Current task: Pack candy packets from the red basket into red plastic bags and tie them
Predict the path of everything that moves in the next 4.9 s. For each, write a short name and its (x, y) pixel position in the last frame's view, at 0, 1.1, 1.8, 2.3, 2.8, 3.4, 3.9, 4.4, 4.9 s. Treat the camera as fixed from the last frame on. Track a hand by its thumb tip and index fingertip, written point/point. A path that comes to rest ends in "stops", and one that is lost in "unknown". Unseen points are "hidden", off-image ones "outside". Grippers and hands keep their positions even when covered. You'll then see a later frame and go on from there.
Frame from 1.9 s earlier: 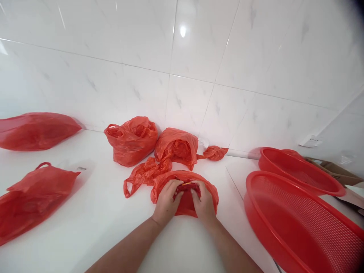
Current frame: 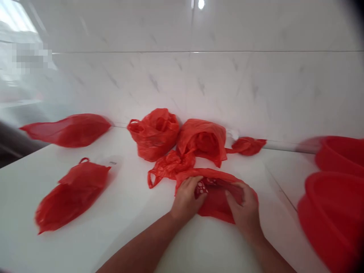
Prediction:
bunch of red and yellow candy packets: (225, 186) (227, 182) (221, 185) (218, 183) (214, 189) (219, 179) (232, 148) (240, 153) (238, 155)
left hand: (202, 194)/(204, 178) (189, 177)/(188, 167) (192, 179)/(189, 168) (198, 188)/(203, 181) (211, 202)/(206, 174) (216, 172)/(221, 168) (232, 138)/(230, 135) (246, 141)/(234, 134) (239, 141)/(233, 143)
right hand: (228, 190)/(231, 184) (229, 190)/(230, 182) (223, 192)/(221, 183) (223, 191)/(221, 184) (221, 192)/(217, 189) (227, 195)/(229, 178) (238, 152)/(241, 132) (255, 149)/(248, 146) (254, 150)/(246, 149)

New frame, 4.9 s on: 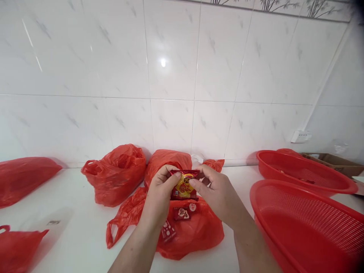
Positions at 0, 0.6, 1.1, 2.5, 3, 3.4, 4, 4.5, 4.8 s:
bunch of red and yellow candy packets: (184, 185) (188, 193) (184, 189) (183, 175) (184, 182) (182, 177) (183, 177) (183, 177) (184, 173)
left hand: (182, 173)/(179, 174) (187, 174)/(183, 185) (182, 177)/(183, 182) (171, 169)/(169, 170) (175, 177)/(180, 168) (173, 174)/(172, 163) (173, 176)/(175, 163) (173, 176)/(174, 164) (173, 174)/(170, 160)
right hand: (193, 179)/(191, 178) (197, 175)/(201, 187) (196, 174)/(198, 186) (195, 174)/(192, 164) (196, 175)/(189, 172) (194, 176)/(194, 163) (198, 187)/(191, 163) (199, 185)/(194, 161) (200, 180)/(196, 159)

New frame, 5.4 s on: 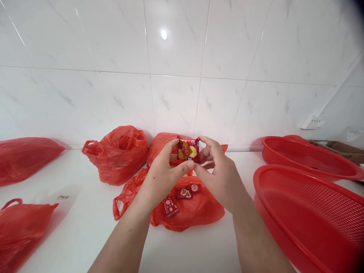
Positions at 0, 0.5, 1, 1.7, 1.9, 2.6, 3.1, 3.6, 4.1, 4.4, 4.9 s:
bunch of red and yellow candy packets: (188, 149) (187, 156) (181, 156) (188, 158) (187, 158) (190, 159) (188, 160) (194, 150) (191, 157) (190, 161) (193, 158)
left hand: (194, 161)/(185, 140) (198, 164)/(195, 145) (186, 158)/(193, 152) (188, 154)/(191, 151) (192, 156)/(192, 155) (188, 155)/(186, 146) (185, 152)/(180, 144) (191, 158)/(180, 141) (184, 156)/(188, 147) (182, 155)/(182, 146) (181, 154)/(180, 144)
right hand: (197, 163)/(198, 138) (189, 174)/(186, 146) (193, 167)/(192, 142) (198, 160)/(200, 142) (196, 161)/(197, 143) (202, 155)/(200, 144) (198, 157)/(198, 153) (201, 152)/(201, 149) (202, 150)/(202, 142) (200, 153)/(198, 156) (207, 150)/(210, 155)

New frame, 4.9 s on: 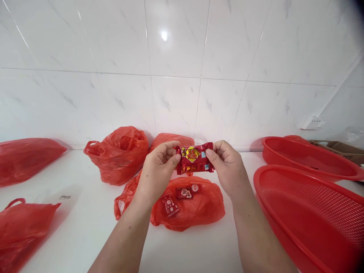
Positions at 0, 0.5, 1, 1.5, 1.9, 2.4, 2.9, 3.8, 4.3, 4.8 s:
bunch of red and yellow candy packets: (194, 159) (192, 162) (191, 164) (192, 162) (193, 163) (192, 165) (191, 168) (187, 195) (192, 200) (182, 203)
left hand: (182, 154)/(181, 145) (182, 156)/(180, 150) (182, 158)/(182, 154) (180, 157)/(180, 152) (182, 157)/(182, 153) (184, 156)/(180, 155) (183, 158)/(180, 159) (161, 209)/(157, 187) (159, 207)/(157, 187) (158, 202)/(155, 190)
right hand: (208, 150)/(211, 156) (204, 152)/(205, 157) (198, 157)/(198, 158) (205, 153)/(202, 154) (205, 153)/(205, 156) (204, 154)/(204, 157) (192, 162)/(199, 164) (191, 187)/(188, 183) (193, 184)/(192, 182) (185, 202)/(179, 199)

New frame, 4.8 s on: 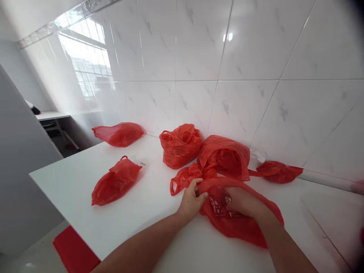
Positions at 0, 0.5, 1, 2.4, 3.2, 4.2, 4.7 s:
open red plastic bag: (239, 212) (233, 209) (233, 207) (237, 213) (234, 208) stops
bunch of red and yellow candy packets: (230, 206) (241, 202) (232, 211) (233, 206) stops
small red candy packet with white dots: (217, 206) (217, 206) (217, 206) (227, 195) (225, 194) (221, 195) (219, 195)
right hand: (232, 207)/(226, 201) (236, 200)/(235, 199) (241, 201)/(236, 197) (231, 193)/(221, 190) (232, 198)/(226, 187) unknown

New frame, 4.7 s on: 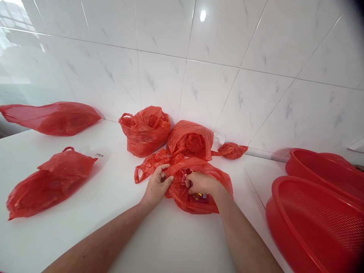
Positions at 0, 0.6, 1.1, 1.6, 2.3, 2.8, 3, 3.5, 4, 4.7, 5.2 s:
left hand: (174, 176)/(170, 167) (174, 176)/(171, 168) (176, 179)/(172, 166) (175, 179)/(169, 165) (176, 180)/(173, 167) (177, 181)/(174, 168) (177, 180)/(173, 168) (177, 186)/(177, 173) (182, 191)/(182, 180) (185, 186)/(186, 178) (179, 176)/(177, 172)
right hand: (192, 194)/(190, 191) (199, 174)/(197, 171) (231, 163)/(230, 166) (220, 184)/(221, 180) (218, 183)/(217, 183) (213, 186)/(214, 177) (217, 186)/(217, 178) (218, 188)/(219, 181) (216, 189)/(215, 181) (208, 183)/(209, 186) (231, 157)/(234, 157)

